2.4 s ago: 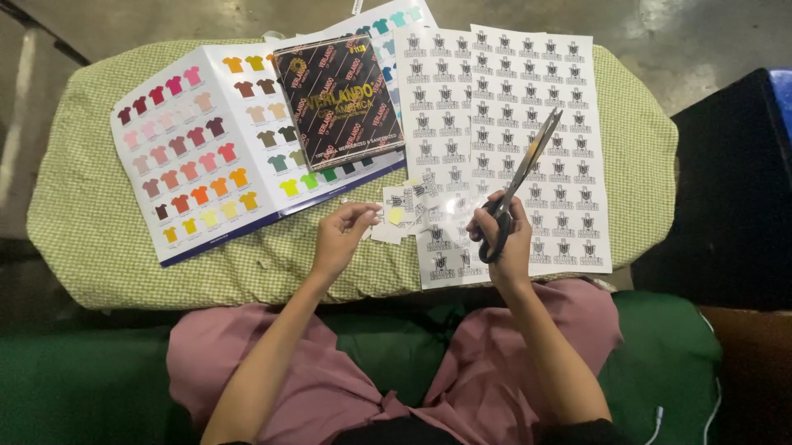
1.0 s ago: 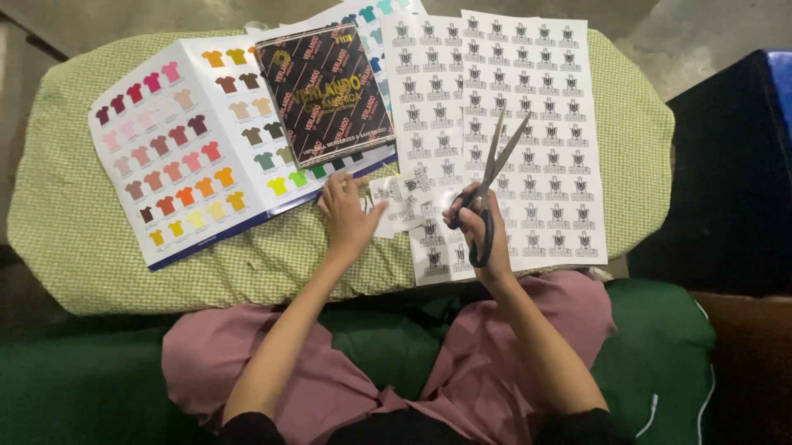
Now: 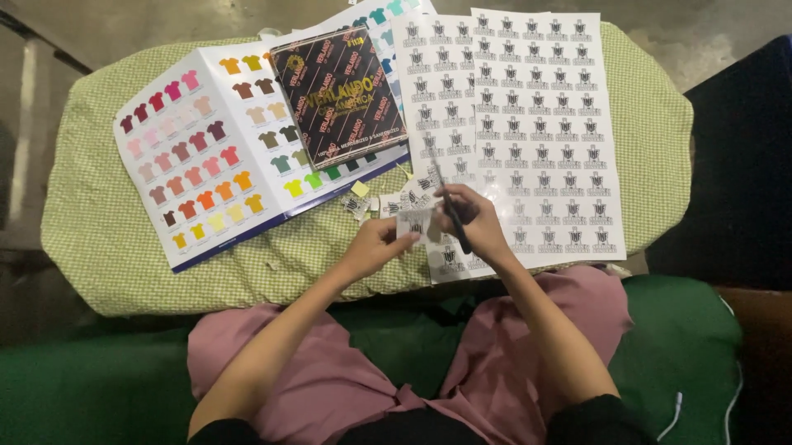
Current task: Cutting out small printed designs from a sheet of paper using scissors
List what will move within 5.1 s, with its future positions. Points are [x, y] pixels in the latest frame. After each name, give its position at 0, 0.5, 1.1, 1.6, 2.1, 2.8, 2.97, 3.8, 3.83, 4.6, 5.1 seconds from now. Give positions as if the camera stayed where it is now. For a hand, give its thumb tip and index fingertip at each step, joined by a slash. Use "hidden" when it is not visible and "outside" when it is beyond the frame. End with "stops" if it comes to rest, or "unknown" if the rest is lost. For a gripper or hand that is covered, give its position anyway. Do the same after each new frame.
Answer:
black-handled scissors: [450, 210] [447, 198] [449, 197] [411, 236] [430, 228] [456, 207] [436, 218] [408, 238] [407, 238] [414, 230] [412, 224]
small paper piece with printed logo: [415, 225] [419, 227] [419, 217] [382, 189] [388, 205] [416, 227] [418, 242] [384, 195] [384, 196] [397, 192] [395, 188]
left hand: [419, 236]/[411, 246] [422, 237]/[410, 245] [419, 230]/[411, 233] [382, 203]/[384, 214] [403, 218]/[395, 232] [411, 234]/[405, 225] [412, 250]/[404, 247] [385, 206]/[385, 210] stops
right hand: [429, 224]/[435, 194] [428, 221]/[435, 194] [424, 222]/[433, 201] [397, 276]/[396, 253] [403, 255]/[409, 234] [429, 231]/[438, 204] [424, 238]/[429, 208] [394, 268]/[397, 247] [393, 268]/[396, 247] [414, 261]/[396, 243] [421, 253]/[396, 236]

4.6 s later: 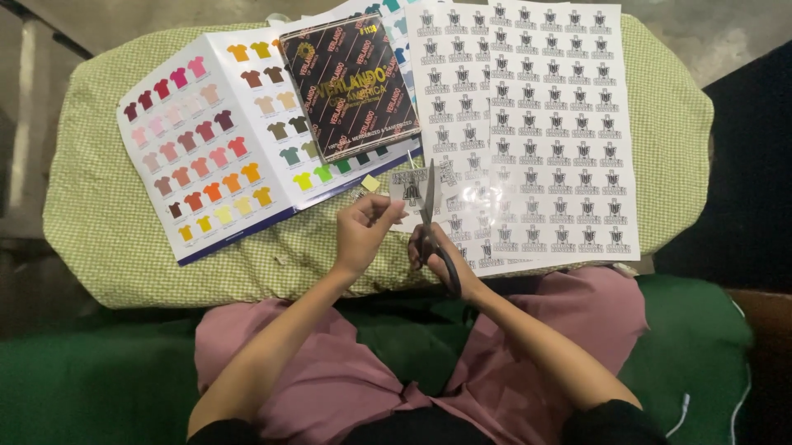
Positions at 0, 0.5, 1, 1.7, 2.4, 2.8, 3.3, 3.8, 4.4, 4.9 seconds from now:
left hand: [404, 202]/[401, 209] [402, 198]/[401, 206] [398, 199]/[396, 204] [398, 202]/[393, 208] [399, 207]/[395, 211] [399, 208]/[395, 211] [396, 206]/[394, 205] [401, 213]/[395, 222] [389, 202]/[384, 215] [391, 206]/[380, 219]
right hand: [428, 260]/[408, 240] [436, 252]/[408, 233] [443, 254]/[410, 231] [436, 257]/[410, 238] [448, 261]/[411, 240] [441, 262]/[410, 244] stops

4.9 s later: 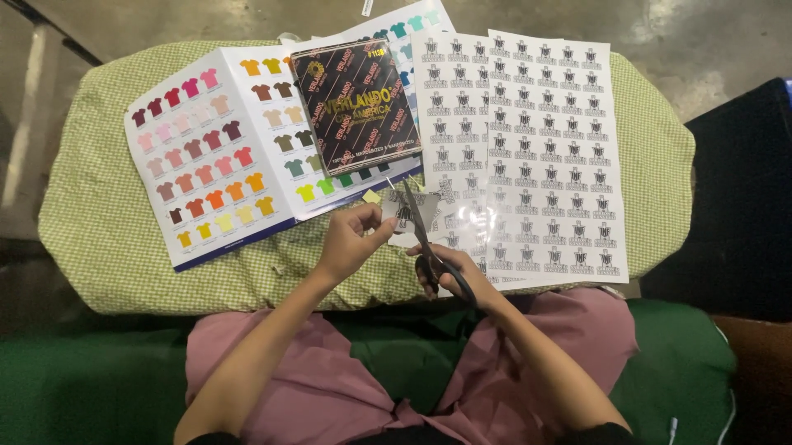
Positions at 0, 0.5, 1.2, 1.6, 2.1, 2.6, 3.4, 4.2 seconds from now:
small paper piece with printed logo: [408, 210] [410, 214] [413, 217] [414, 217] [415, 217] [414, 218] [412, 225] [414, 227]
left hand: [393, 219]/[382, 232] [395, 222]/[385, 236] [399, 224]/[390, 237] [401, 226]/[392, 239] [403, 228]/[391, 244] [407, 230]/[396, 246] [398, 225]/[397, 250] [400, 229]/[398, 248]

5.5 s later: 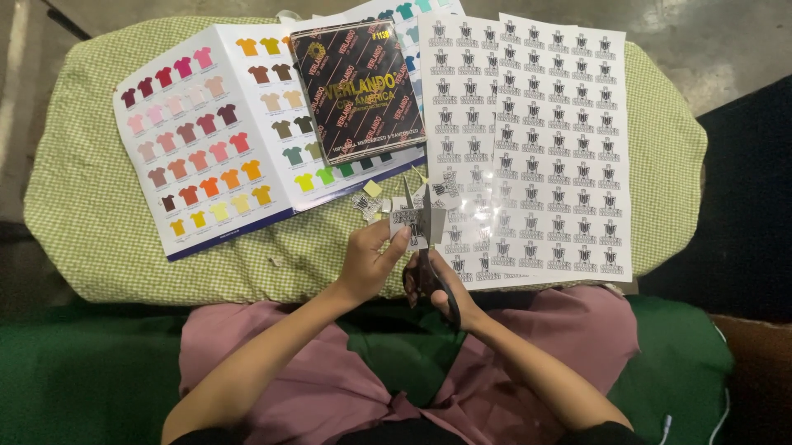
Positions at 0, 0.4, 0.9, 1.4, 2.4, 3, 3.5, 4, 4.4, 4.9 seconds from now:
black-handled scissors: [423, 250] [423, 250] [423, 252] [423, 252] [467, 223] [466, 230] [417, 250] stops
small paper piece with printed logo: [417, 227] [417, 228] [419, 232] [419, 233] [410, 229] [415, 230] [395, 206] [413, 230] stops
left hand: [406, 229]/[399, 251] [408, 230]/[399, 253] [410, 233]/[399, 256] [409, 235]/[403, 256] [413, 224]/[404, 241] [412, 223]/[404, 253] [390, 203]/[393, 218] [416, 224]/[409, 246] [407, 226]/[400, 251] [407, 227]/[398, 251]
right hand: [446, 300]/[408, 266] [445, 301]/[406, 268] [445, 302]/[410, 267] [446, 297]/[409, 255] [438, 255]/[444, 226] [438, 253]/[449, 233] [412, 285]/[405, 267] [434, 282]/[424, 256] [426, 294]/[400, 260] [442, 293]/[406, 255]

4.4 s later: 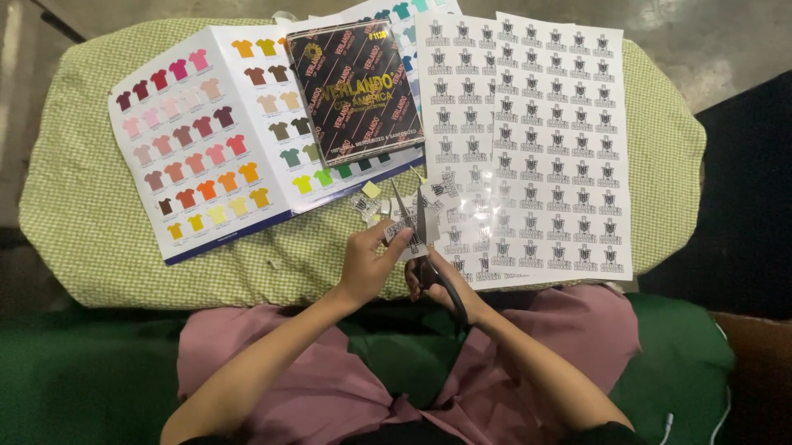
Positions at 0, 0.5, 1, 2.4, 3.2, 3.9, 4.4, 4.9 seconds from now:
black-handled scissors: [421, 255] [422, 255] [422, 253] [426, 251] [428, 251] [438, 243] stops
small paper piece with printed logo: [411, 232] [411, 234] [412, 234] [414, 235] [415, 236] [427, 224] stops
left hand: [406, 228]/[400, 253] [407, 229]/[398, 253] [408, 230]/[398, 255] [411, 232]/[405, 253] [415, 232]/[408, 252] [426, 225]/[417, 221] [426, 225]/[418, 232] [416, 212]/[417, 220]
right hand: [427, 296]/[400, 262] [442, 295]/[406, 257] [440, 298]/[404, 264] [446, 300]/[404, 259] [452, 290]/[410, 242] [447, 281]/[422, 251] [439, 269]/[417, 228] [439, 264]/[418, 220]

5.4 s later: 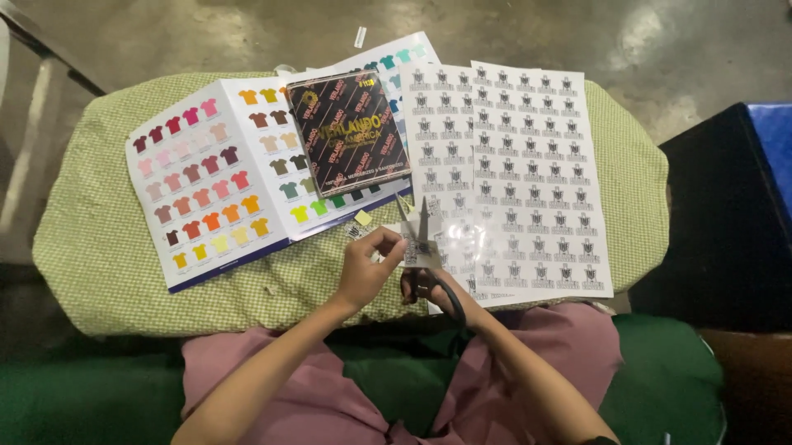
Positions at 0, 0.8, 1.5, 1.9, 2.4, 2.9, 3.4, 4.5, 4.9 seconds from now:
black-handled scissors: [422, 263] [420, 265] [421, 267] [419, 267] [419, 268] [418, 269] [421, 268] [469, 241] [432, 266]
small paper piece with printed logo: [418, 251] [420, 252] [422, 254] [419, 256] [420, 257] [422, 255] [424, 255] [432, 253] [392, 206]
left hand: [408, 241]/[406, 250] [408, 243]/[403, 252] [409, 245]/[405, 255] [405, 243]/[402, 254] [405, 244]/[402, 256] [407, 247]/[403, 258] [407, 246]/[404, 257] [422, 266]/[414, 268] [385, 220]/[382, 235]
right hand: [433, 290]/[395, 269] [430, 296]/[400, 282] [425, 295]/[416, 285] [424, 306]/[398, 285] [433, 301]/[406, 285] [428, 304]/[404, 287] [421, 299]/[410, 283] [437, 262]/[451, 244] [421, 302]/[415, 273]

